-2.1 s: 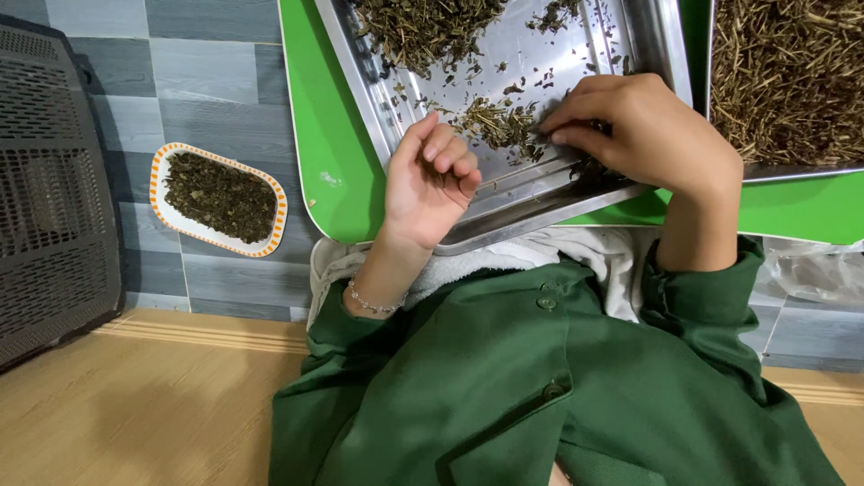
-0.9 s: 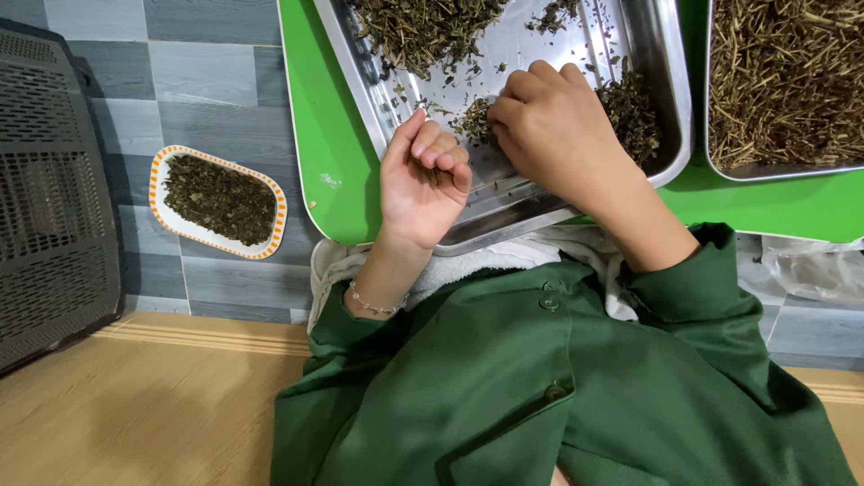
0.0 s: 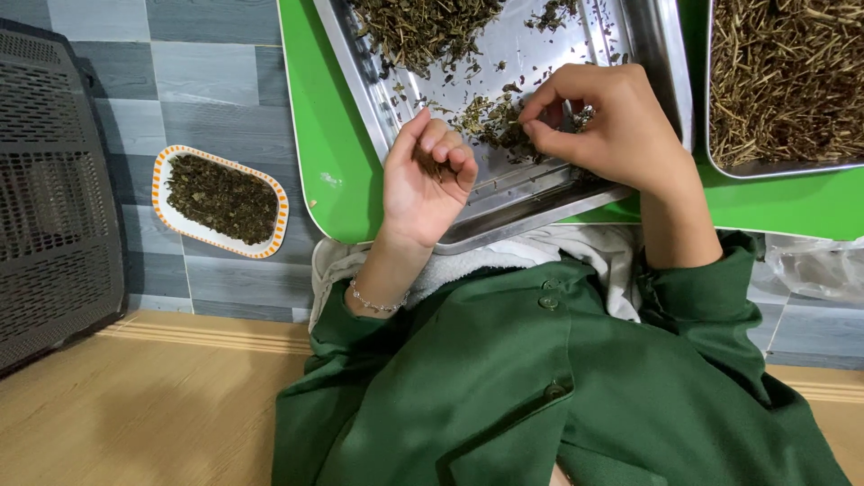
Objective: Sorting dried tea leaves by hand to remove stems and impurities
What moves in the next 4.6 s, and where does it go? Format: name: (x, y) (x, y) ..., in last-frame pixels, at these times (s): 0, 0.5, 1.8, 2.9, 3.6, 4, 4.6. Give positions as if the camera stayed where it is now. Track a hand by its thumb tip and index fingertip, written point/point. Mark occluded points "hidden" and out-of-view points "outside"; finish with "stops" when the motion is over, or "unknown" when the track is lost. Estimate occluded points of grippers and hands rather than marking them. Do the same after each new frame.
bunch of dried tea stems: (431, 165) (448, 159) (428, 153) (438, 154) (423, 157) (420, 158) (403, 155)
left hand: (426, 116)/(425, 151) (437, 114)/(477, 105) (402, 111)/(436, 100) (417, 110)/(468, 90) (390, 120)/(433, 98) (389, 119)/(425, 95) (369, 122)/(397, 102)
right hand: (530, 123)/(526, 122) (468, 157)/(458, 144) (490, 119)/(504, 120) (508, 119)/(506, 115) (500, 111)/(486, 96) (491, 105)/(492, 103) (502, 91)/(498, 76)

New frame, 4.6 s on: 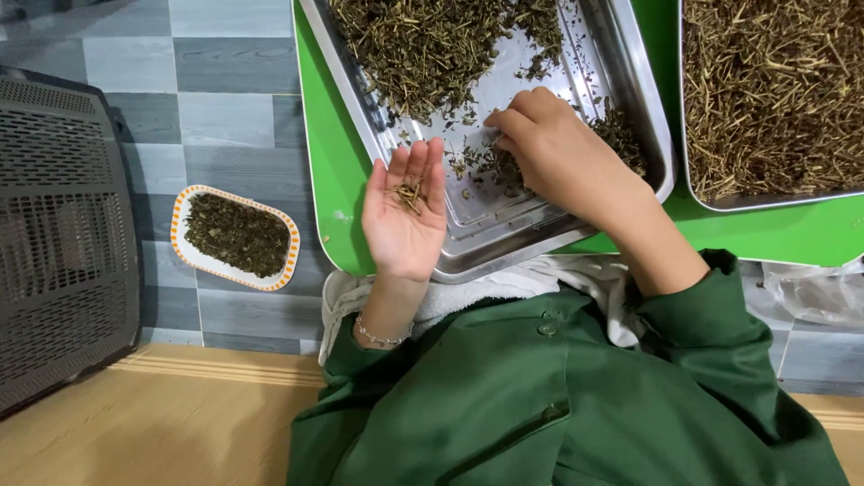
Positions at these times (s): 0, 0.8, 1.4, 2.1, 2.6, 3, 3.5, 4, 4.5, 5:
bunch of dried tea stems: (409, 196) (390, 192) (393, 190) (393, 189) (419, 186) (434, 190) (420, 187) (421, 183) (441, 188) (441, 189)
left hand: (378, 167)/(403, 150) (358, 164)/(380, 149) (360, 162)/(387, 148) (359, 161)/(390, 149) (392, 154)/(429, 128) (413, 156)/(445, 141) (398, 153)/(422, 146) (399, 151)/(424, 144) (427, 151)/(466, 138) (425, 152)/(463, 143)
right hand: (497, 139)/(493, 126) (459, 141)/(462, 137) (467, 145)/(475, 143) (460, 137)/(471, 138) (481, 161)/(452, 164) (465, 164)/(447, 151) (498, 142)/(500, 137) (516, 135)/(516, 133) (497, 152)/(508, 142) (523, 159)/(526, 151)

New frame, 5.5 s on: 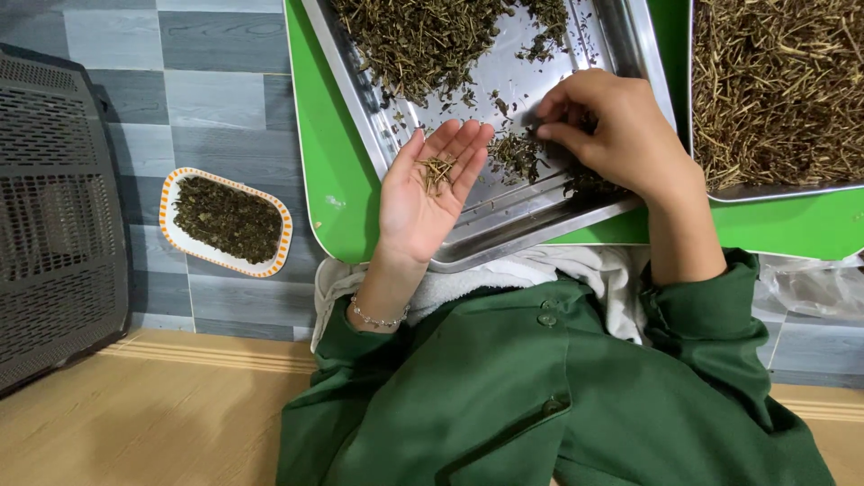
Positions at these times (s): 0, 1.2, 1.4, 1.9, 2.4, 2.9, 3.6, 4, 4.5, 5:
bunch of dried tea stems: (436, 171) (435, 170) (436, 170) (450, 182) (446, 178) (449, 180) (459, 191) stops
left hand: (420, 133)/(457, 127) (418, 131)/(455, 125) (418, 131)/(457, 126) (436, 142)/(471, 137) (433, 136)/(474, 124) (438, 138)/(481, 129) (457, 149)/(505, 152) (462, 151)/(509, 159) (469, 153)/(508, 166) (466, 148)/(505, 151)
right hand: (540, 131)/(541, 117) (537, 137)/(535, 135) (532, 139)/(534, 132) (475, 163)/(455, 154) (545, 173)/(550, 157) (555, 170)/(553, 149) (520, 153)/(519, 147) (525, 144)/(520, 152) (526, 143)/(518, 156) (529, 146)/(522, 150)

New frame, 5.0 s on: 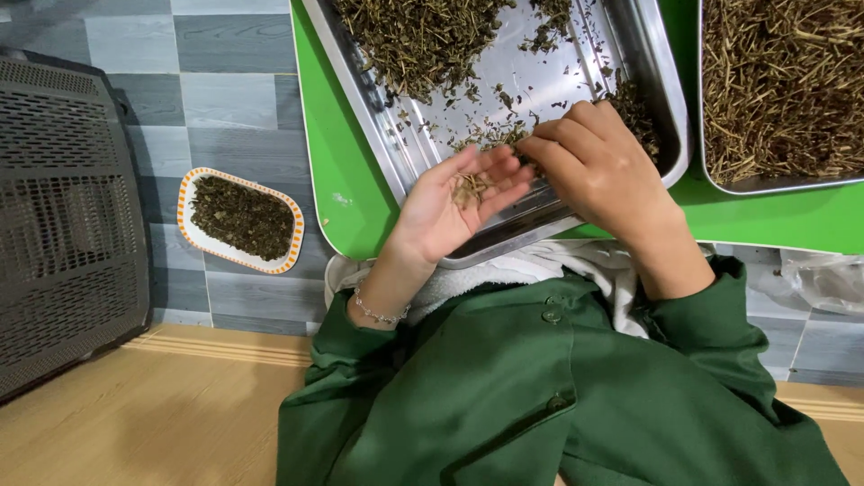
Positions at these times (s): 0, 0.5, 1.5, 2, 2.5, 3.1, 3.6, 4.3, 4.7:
bunch of dried tea stems: (468, 188) (458, 175) (456, 178) (451, 175) (453, 176) (463, 182) (438, 172) (425, 166) (450, 172)
left hand: (471, 146)/(510, 148) (454, 133)/(498, 124) (447, 135)/(495, 132) (439, 134)/(485, 126) (440, 134)/(487, 127) (458, 144)/(490, 140) (418, 133)/(457, 114) (400, 131)/(429, 109) (430, 130)/(473, 119)
right hand: (532, 144)/(526, 147) (534, 154)/(529, 147) (555, 133)/(542, 136) (566, 133)/(536, 120) (535, 149)/(540, 120) (517, 157)/(482, 156) (504, 178)/(511, 169) (504, 200)/(503, 194) (479, 179)/(470, 168)

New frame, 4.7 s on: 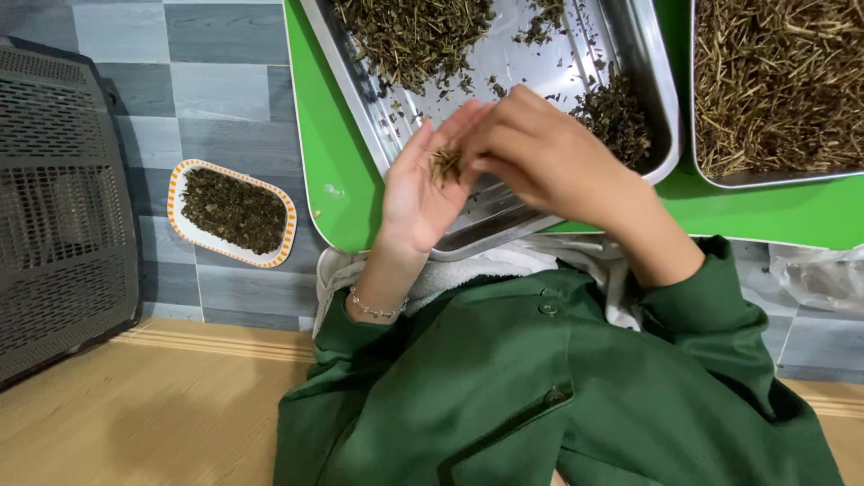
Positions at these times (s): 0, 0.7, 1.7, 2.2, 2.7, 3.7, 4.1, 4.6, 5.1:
left hand: (425, 122)/(468, 111) (421, 123)/(460, 108) (410, 124)/(444, 113) (428, 127)/(467, 111) (424, 129)/(461, 121) (437, 129)/(476, 119) (430, 124)/(473, 111) stops
right hand: (473, 170)/(464, 159) (514, 173)/(521, 159) (515, 160)/(517, 151) (491, 137)/(462, 132) (529, 152)/(534, 145) (478, 164)/(470, 145) (537, 131)/(525, 122) (540, 143)/(547, 126) (528, 140)/(535, 129)

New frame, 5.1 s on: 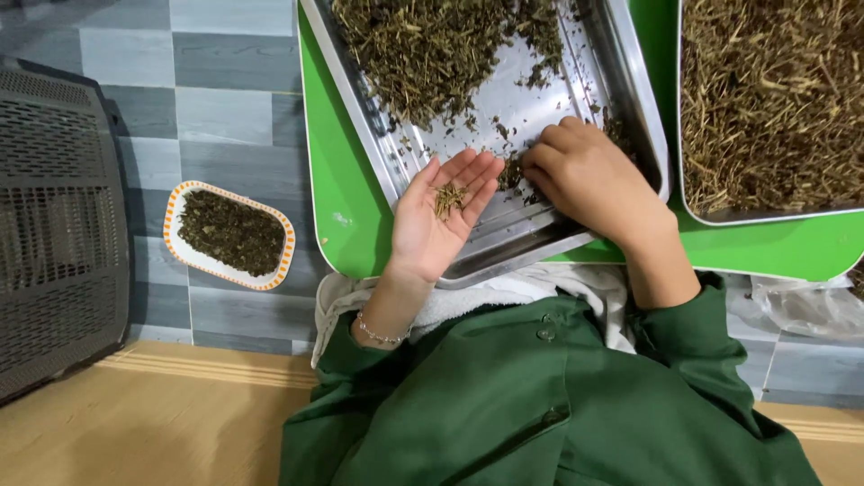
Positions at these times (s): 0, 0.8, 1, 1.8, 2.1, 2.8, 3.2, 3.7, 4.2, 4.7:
left hand: (434, 159)/(472, 150) (449, 163)/(494, 157) (448, 163)/(492, 158) (444, 162)/(484, 157) stops
right hand: (527, 175)/(534, 166) (539, 163)/(546, 152) (538, 163)/(546, 154) (543, 149)/(545, 143) (556, 166)/(560, 154) (536, 164)/(538, 160) (535, 160)/(541, 161) (554, 152)/(559, 144) (546, 163)/(549, 154) (535, 180)/(545, 165)

